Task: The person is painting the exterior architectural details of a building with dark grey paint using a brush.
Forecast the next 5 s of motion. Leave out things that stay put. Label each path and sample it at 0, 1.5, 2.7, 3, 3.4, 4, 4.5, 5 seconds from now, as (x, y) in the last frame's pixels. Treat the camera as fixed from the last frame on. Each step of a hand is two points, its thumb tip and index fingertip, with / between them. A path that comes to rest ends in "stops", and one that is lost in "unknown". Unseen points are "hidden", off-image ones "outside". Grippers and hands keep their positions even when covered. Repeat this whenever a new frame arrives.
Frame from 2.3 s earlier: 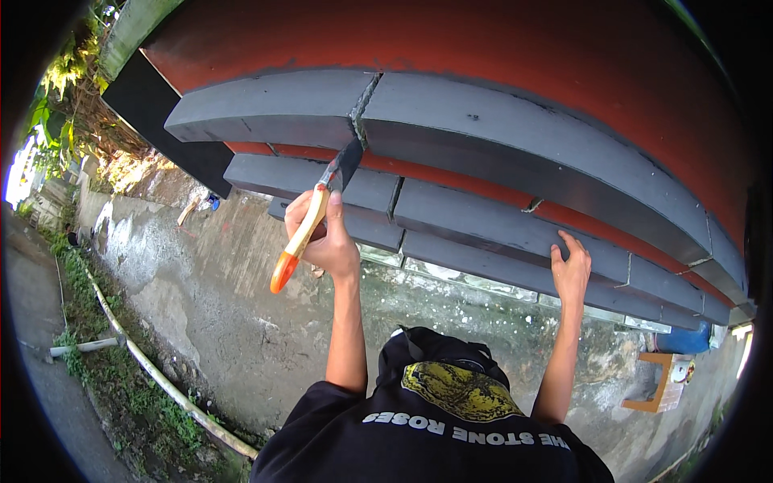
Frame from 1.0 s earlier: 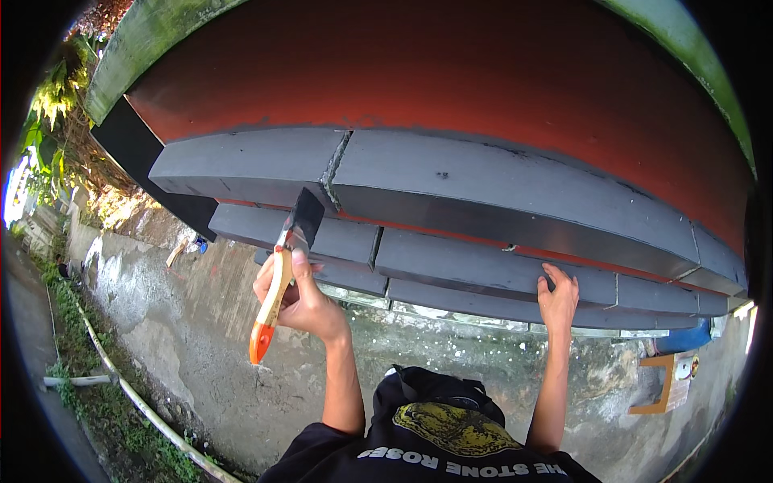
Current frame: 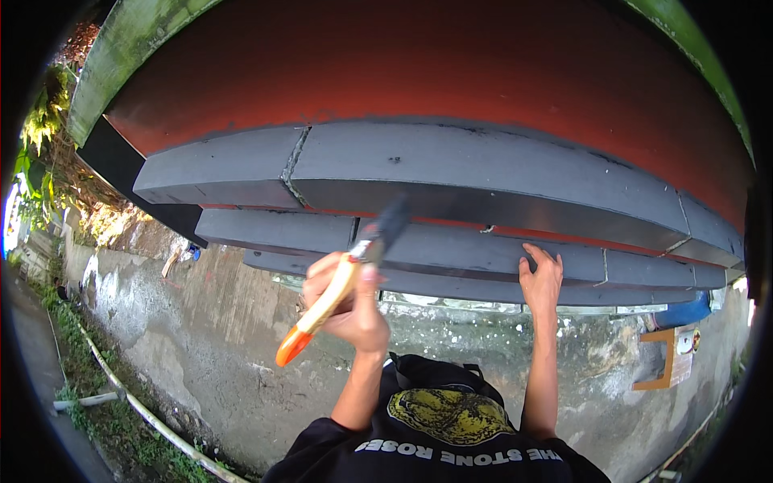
paintbrush with orange-tipped wooden handle: (342, 280) (516, 306) (582, 292) (513, 288) (623, 291) (632, 350) (609, 429) (498, 482)
left hand: (377, 266)/(352, 269) (449, 324)/(442, 297) (419, 285)/(413, 258) (419, 288)/(413, 262) (421, 286)/(414, 261) (476, 315)/(476, 298) (471, 354)/(470, 350) (552, 351)/(548, 350)
right hand: (526, 261)/(528, 246) (496, 288)/(514, 278) (571, 276)/(591, 272) (519, 282)/(543, 272) (619, 288)/(634, 280) (631, 346)/(637, 342) (611, 429)/(613, 424) (504, 480)/(500, 480)

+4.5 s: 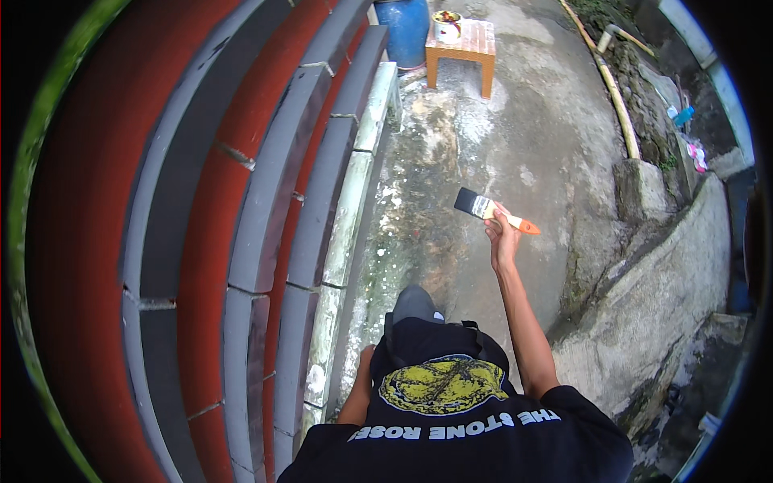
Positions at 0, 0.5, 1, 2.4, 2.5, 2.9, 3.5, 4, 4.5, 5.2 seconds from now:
paintbrush with orange-tipped wooden handle: (495, 211) (539, 314) (553, 227) (472, 18) (469, 16) (449, 28) (447, 38) (448, 39) (450, 30) (448, 31)
left hand: (375, 345)/(372, 344) (393, 249)/(393, 252) (415, 150)/(415, 157) (443, 38)/(441, 43) (443, 38)/(441, 42) (445, 43)/(444, 45) stops
right hand: (495, 212)/(492, 202) (538, 307)/(538, 310) (550, 222)/(550, 224) (473, 19)/(472, 17) (469, 17)/(469, 15) (452, 29)/(450, 27) (449, 40)/(446, 36) (449, 39)/(446, 37) (452, 29)/(453, 30) (450, 31)/(450, 32)

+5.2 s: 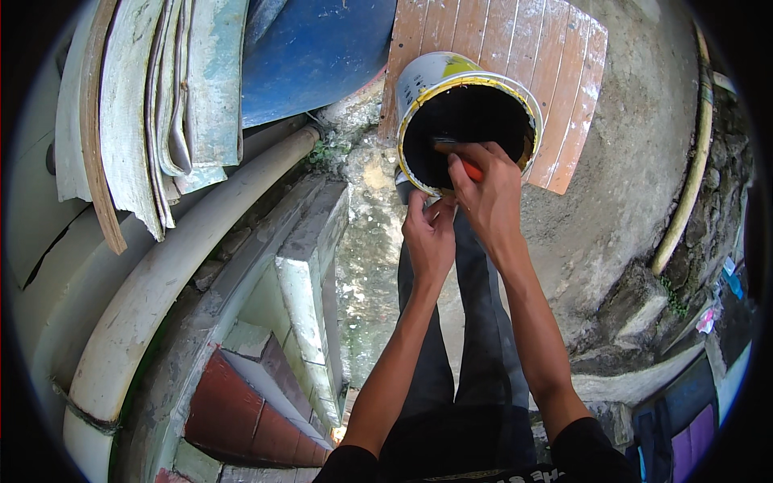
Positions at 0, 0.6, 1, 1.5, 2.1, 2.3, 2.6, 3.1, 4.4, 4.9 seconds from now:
paintbrush with orange-tipped wooden handle: (452, 152) (456, 187) (463, 176) (465, 173) (495, 155) (477, 159) (476, 162) (470, 146) (548, 152) (539, 219)
white and yellow paint bucket: (466, 127) (461, 129) (464, 131) (466, 132) (467, 127) (468, 123) (468, 121) (465, 116) (457, 87) (457, 87)
left hand: (449, 202)/(440, 193) (445, 200)/(433, 186) (443, 201)/(430, 183) (444, 199)/(430, 185) (446, 191)/(437, 185) (444, 185)/(436, 180) (445, 183)/(435, 175) (442, 179)/(430, 167) (425, 146)/(423, 147) (424, 347)/(423, 349)
right hand: (458, 161)/(457, 149) (474, 189)/(472, 187) (485, 164)/(477, 172) (488, 157)/(478, 166) (505, 166)/(508, 160) (497, 174)/(497, 158) (489, 169)/(487, 159) (483, 140)/(481, 138) (581, 167)/(575, 159) (568, 224)/(552, 215)

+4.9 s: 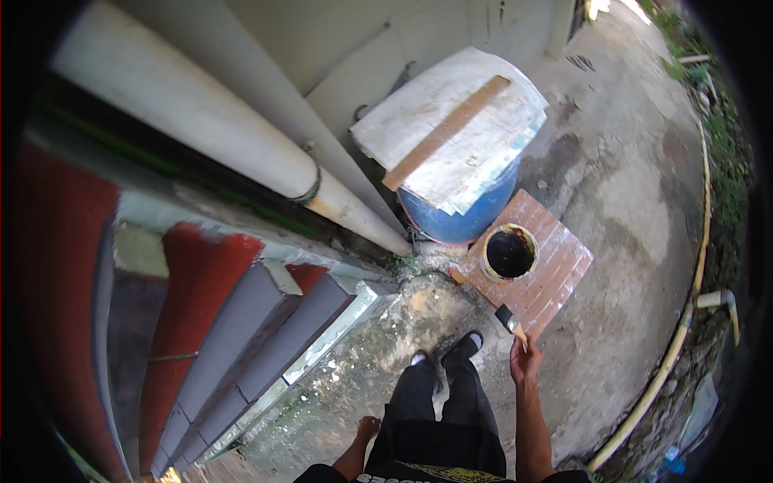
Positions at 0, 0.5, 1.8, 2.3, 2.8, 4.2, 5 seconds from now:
paintbrush with orange-tipped wooden handle: (517, 331) (447, 346) outside outside outside outside outside
left hand: (382, 420)/(377, 424) (373, 468)/(381, 468) outside outside outside (167, 478)/(164, 475) (167, 478)/(163, 475)
right hand: (532, 337)/(525, 332) (465, 348)/(456, 345) outside outside outside outside outside

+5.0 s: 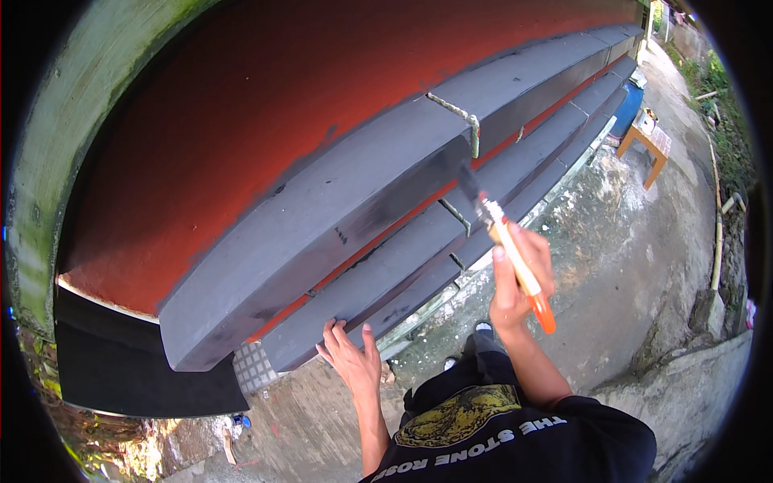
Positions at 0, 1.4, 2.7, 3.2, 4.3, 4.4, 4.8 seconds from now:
paintbrush with orange-tipped wooden handle: (505, 239) (516, 208) (463, 248) (387, 326) (403, 296) (368, 330) (376, 321)
left hand: (365, 329)/(342, 324) (371, 330)/(345, 324) (375, 333)/(347, 325) (376, 331)/(348, 324) (382, 329)/(351, 320) stops
right hand: (497, 250)/(508, 227) (508, 215)/(517, 192) (464, 260)/(469, 234) (390, 332)/(384, 326) (398, 307)/(389, 306) (370, 343)/(359, 346) (374, 334)/(363, 337)

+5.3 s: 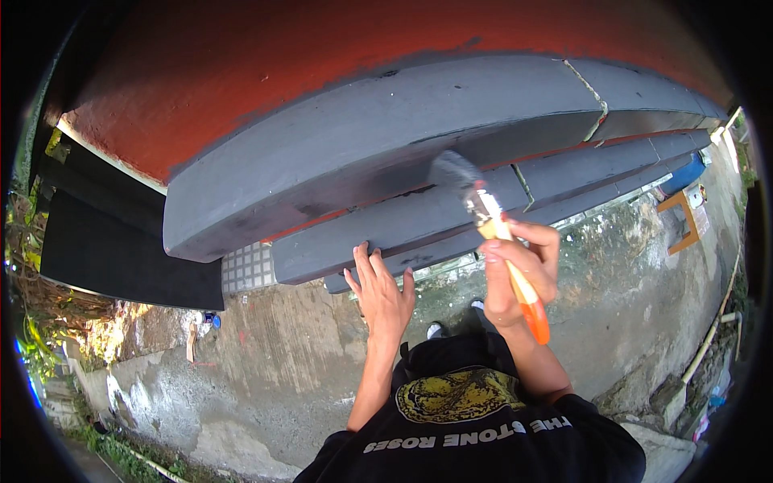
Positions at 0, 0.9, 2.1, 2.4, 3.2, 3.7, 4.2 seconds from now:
paintbrush with orange-tipped wooden handle: (498, 237) (522, 204) (551, 237) (512, 248) (596, 222) (476, 266) (334, 288)
left hand: (406, 273)/(378, 254) (405, 273)/(377, 255) (405, 274)/(373, 254) (405, 274)/(374, 253) (405, 274)/(376, 256) (407, 274)/(378, 253) (378, 278)/(343, 264)
right hand: (489, 250)/(486, 242) (521, 219)/(521, 205) (519, 249)/(525, 252) (496, 260)/(496, 267) (592, 221)/(594, 211) (462, 279)/(457, 283) (329, 314)/(310, 302)

